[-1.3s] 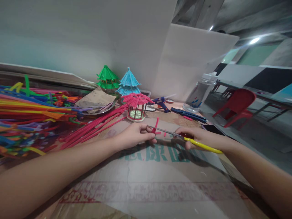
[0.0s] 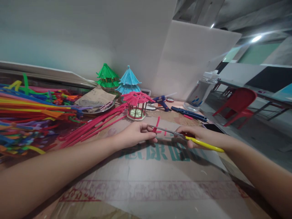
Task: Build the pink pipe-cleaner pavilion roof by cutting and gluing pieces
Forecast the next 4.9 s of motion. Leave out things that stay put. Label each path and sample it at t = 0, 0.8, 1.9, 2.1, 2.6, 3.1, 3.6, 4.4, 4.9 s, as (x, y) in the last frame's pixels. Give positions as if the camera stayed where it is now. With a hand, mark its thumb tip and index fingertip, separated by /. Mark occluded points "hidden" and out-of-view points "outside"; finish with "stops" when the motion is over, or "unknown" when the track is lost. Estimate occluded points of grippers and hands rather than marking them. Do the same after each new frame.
red and yellow handled scissors: (185, 137) (184, 136) (171, 146) (168, 147) stops
short pink pipe-cleaner pieces: (156, 125) (156, 124) (147, 121) (148, 122) (138, 109) (144, 114) (149, 120) (150, 124) (150, 125)
left hand: (159, 135)/(157, 136) (158, 134)/(154, 134) (148, 123)/(149, 124) (150, 124)/(149, 127) (141, 111)/(143, 111) (145, 115)/(146, 116) (149, 121)/(150, 122) (153, 127)/(152, 131) (153, 128)/(152, 131)
right hand: (184, 147)/(177, 139) (181, 145)/(177, 140) (176, 151)/(163, 140) (173, 153)/(164, 142) (164, 132)/(162, 133) (142, 120)/(144, 121) (149, 121)/(151, 124) stops

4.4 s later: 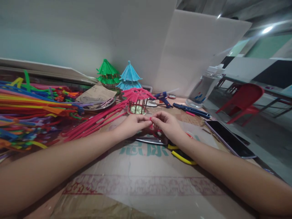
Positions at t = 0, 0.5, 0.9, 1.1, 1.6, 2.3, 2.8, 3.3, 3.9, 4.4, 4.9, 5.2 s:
right hand: (150, 118)/(153, 120) (151, 118)/(153, 119) (150, 118)/(153, 120) (150, 118)/(153, 120) (150, 118)/(153, 120) (150, 118)/(153, 120) (150, 117)/(153, 120) (150, 119)/(152, 122) (150, 117)/(153, 122) (152, 129)/(150, 114) (151, 130)/(148, 117) (151, 129)/(147, 117)

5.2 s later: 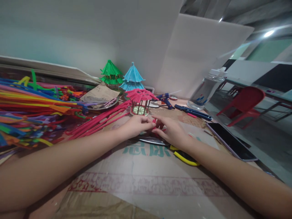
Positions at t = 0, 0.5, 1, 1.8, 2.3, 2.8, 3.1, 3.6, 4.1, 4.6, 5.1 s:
red and yellow handled scissors: (170, 145) (170, 145) (170, 145) (170, 145) (170, 145) (170, 145) (170, 145) (173, 146) (175, 146) (186, 132) (182, 134)
short pink pipe-cleaner pieces: (154, 121) (154, 120) (154, 121) (155, 122) (155, 122) (154, 122) (154, 121) (154, 121) (154, 120) (157, 125) (157, 127)
left hand: (157, 125)/(153, 130) (157, 125)/(154, 128) (156, 125)/(155, 128) (157, 126)/(153, 130) (156, 125)/(153, 130) (157, 125)/(152, 130) (156, 125)/(154, 129) (156, 125)/(154, 128) (157, 125)/(155, 128) (159, 129)/(157, 132) (157, 133)/(159, 133)
right hand: (153, 130)/(150, 117) (154, 129)/(151, 114) (177, 150)/(171, 137) (155, 131)/(152, 119) (155, 131)/(152, 119) (155, 131)/(152, 119) (156, 132)/(153, 117) unknown

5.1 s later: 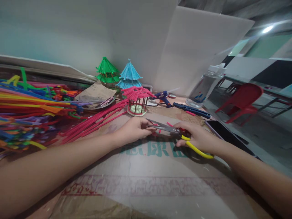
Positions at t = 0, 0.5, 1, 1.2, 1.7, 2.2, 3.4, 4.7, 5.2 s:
red and yellow handled scissors: (181, 133) (182, 133) (182, 133) (182, 134) (189, 123) (179, 124) (182, 127) stops
pink pipe-cleaner pavilion: (137, 99) (137, 99) (137, 99) (137, 99) (137, 99) (137, 99) (148, 102) (138, 97) (134, 93)
left hand: (155, 132)/(157, 132) (154, 134)/(158, 134) (154, 134)/(158, 135) (154, 135)/(158, 135) (156, 128)/(156, 133) (149, 117)/(145, 121) (141, 114)/(140, 116) (140, 108)/(139, 106) (137, 106)/(136, 109)
right hand: (174, 145)/(172, 131) (176, 143)/(173, 131) (175, 142)/(174, 130) (175, 143)/(174, 131) (179, 125)/(180, 120) (180, 127)/(177, 120) (161, 113)/(157, 115) (162, 115)/(159, 114) (164, 115)/(161, 112)

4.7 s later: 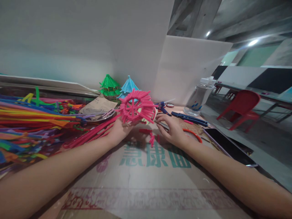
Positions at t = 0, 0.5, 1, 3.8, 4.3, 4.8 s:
pink pipe-cleaner pavilion: (137, 109) (133, 105) (134, 107) (142, 113) (141, 113) (140, 112)
blue hot glue gun: (162, 107) (162, 107) (162, 107) (168, 103) (179, 123) (173, 127)
right hand: (159, 125)/(157, 124) (163, 125)/(160, 122) (151, 120)/(150, 121) (163, 108)/(164, 109) (170, 125)/(167, 123) (165, 131)/(168, 132)

